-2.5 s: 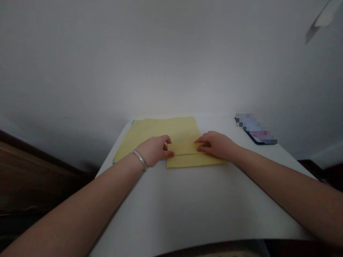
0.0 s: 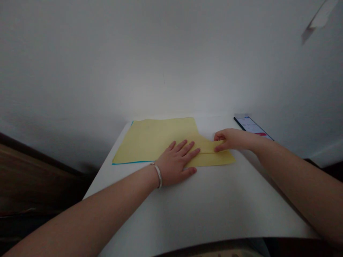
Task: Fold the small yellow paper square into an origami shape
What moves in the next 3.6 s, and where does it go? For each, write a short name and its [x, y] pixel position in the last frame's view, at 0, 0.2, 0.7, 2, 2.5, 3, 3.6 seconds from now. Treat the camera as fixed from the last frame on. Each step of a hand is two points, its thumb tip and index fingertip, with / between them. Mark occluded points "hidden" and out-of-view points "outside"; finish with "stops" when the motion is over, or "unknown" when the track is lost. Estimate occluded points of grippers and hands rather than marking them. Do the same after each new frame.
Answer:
right hand: [215, 150]/[216, 146] [217, 151]/[221, 148] [224, 156]/[228, 154] [212, 141]/[209, 140] [219, 149]/[220, 146] [214, 140]/[211, 136] [205, 150]/[201, 150]

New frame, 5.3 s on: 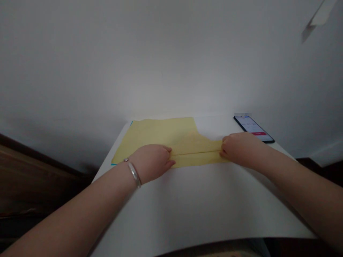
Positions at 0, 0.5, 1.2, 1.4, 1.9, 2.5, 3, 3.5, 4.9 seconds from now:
folded yellow paper: [196, 151] [194, 145] [194, 146] [193, 146] [193, 146] [196, 149] [197, 149] [185, 127] [198, 152]
left hand: [176, 159]/[166, 161] [185, 162]/[187, 149] [191, 169]/[176, 147] [188, 165]/[169, 150] [187, 160]/[170, 164] [187, 159]/[187, 144] [178, 154]/[186, 147] [179, 139]/[179, 123] [178, 146]/[180, 137]
right hand: [222, 148]/[227, 151] [201, 156]/[195, 151] [209, 152]/[217, 157] [211, 150]/[221, 155] [214, 149]/[221, 156] [214, 137]/[218, 137] [214, 135]/[211, 135] [207, 133]/[202, 127] [207, 140]/[204, 128]

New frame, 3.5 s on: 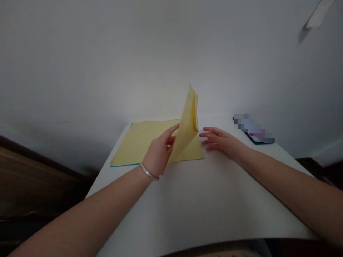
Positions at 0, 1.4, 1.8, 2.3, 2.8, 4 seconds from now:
folded yellow paper: [186, 130] [198, 154] [198, 153] [198, 152] [199, 152] [195, 148]
left hand: [180, 141]/[180, 126] [180, 147]/[181, 139] [175, 146]/[179, 138] [185, 156]/[185, 147] [190, 171]/[192, 153] [191, 164]/[193, 154]
right hand: [207, 135]/[202, 129] [207, 142]/[204, 131] [212, 142]/[207, 138] [213, 142]/[208, 140] [213, 143]/[208, 142] [204, 169]/[197, 154]

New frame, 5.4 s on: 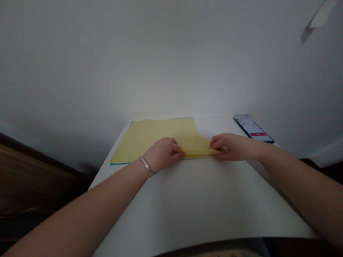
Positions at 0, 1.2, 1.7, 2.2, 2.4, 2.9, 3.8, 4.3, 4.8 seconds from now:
left hand: [184, 154]/[180, 157] [190, 158]/[190, 154] [189, 156]/[190, 154] [183, 155]/[176, 161] [181, 152]/[177, 157] [180, 148]/[175, 152] [173, 153]/[167, 154] [171, 155]/[167, 154] [177, 149]/[170, 150]
right hand: [217, 156]/[216, 158] [222, 152]/[224, 155] [204, 152]/[198, 152] unknown

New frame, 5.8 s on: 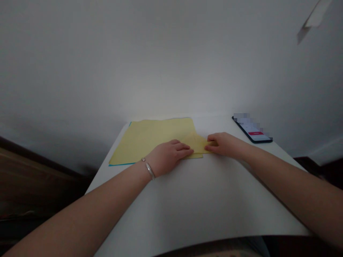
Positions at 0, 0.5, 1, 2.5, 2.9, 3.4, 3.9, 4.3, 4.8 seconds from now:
left hand: [183, 157]/[193, 153] [191, 163]/[197, 153] [193, 165]/[197, 154] [196, 166]/[202, 154] [195, 165]/[202, 154] [196, 166]/[202, 154] [194, 168]/[199, 155] [183, 171]/[182, 158] [176, 163]/[166, 163]
right hand: [206, 147]/[210, 148] [207, 147]/[210, 148] [206, 148]/[209, 147] [213, 152]/[222, 151] [221, 153]/[229, 152] [214, 151]/[223, 147] [205, 152]/[211, 147] [206, 150]/[200, 144] [207, 151]/[200, 146]

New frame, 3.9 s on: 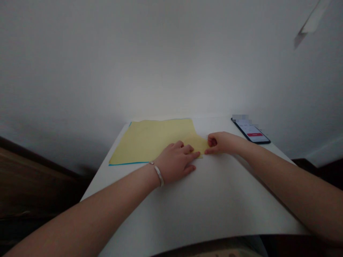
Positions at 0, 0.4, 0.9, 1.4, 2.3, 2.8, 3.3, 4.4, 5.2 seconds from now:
folded yellow paper: [197, 145] [193, 145] [191, 145] [190, 141] [195, 138] [195, 139] [197, 139] [195, 139] [197, 125]
left hand: [195, 168]/[200, 155] [184, 170]/[184, 158] [178, 163]/[168, 163] [180, 154]/[175, 152] [186, 161]/[183, 147] [182, 156]/[174, 154] [182, 152]/[177, 150] [185, 148]/[186, 145] [174, 137]/[175, 142]
right hand: [206, 153]/[211, 148] [207, 151]/[201, 144] [208, 151]/[201, 147] [203, 147]/[195, 145] [208, 146]/[202, 149] unknown

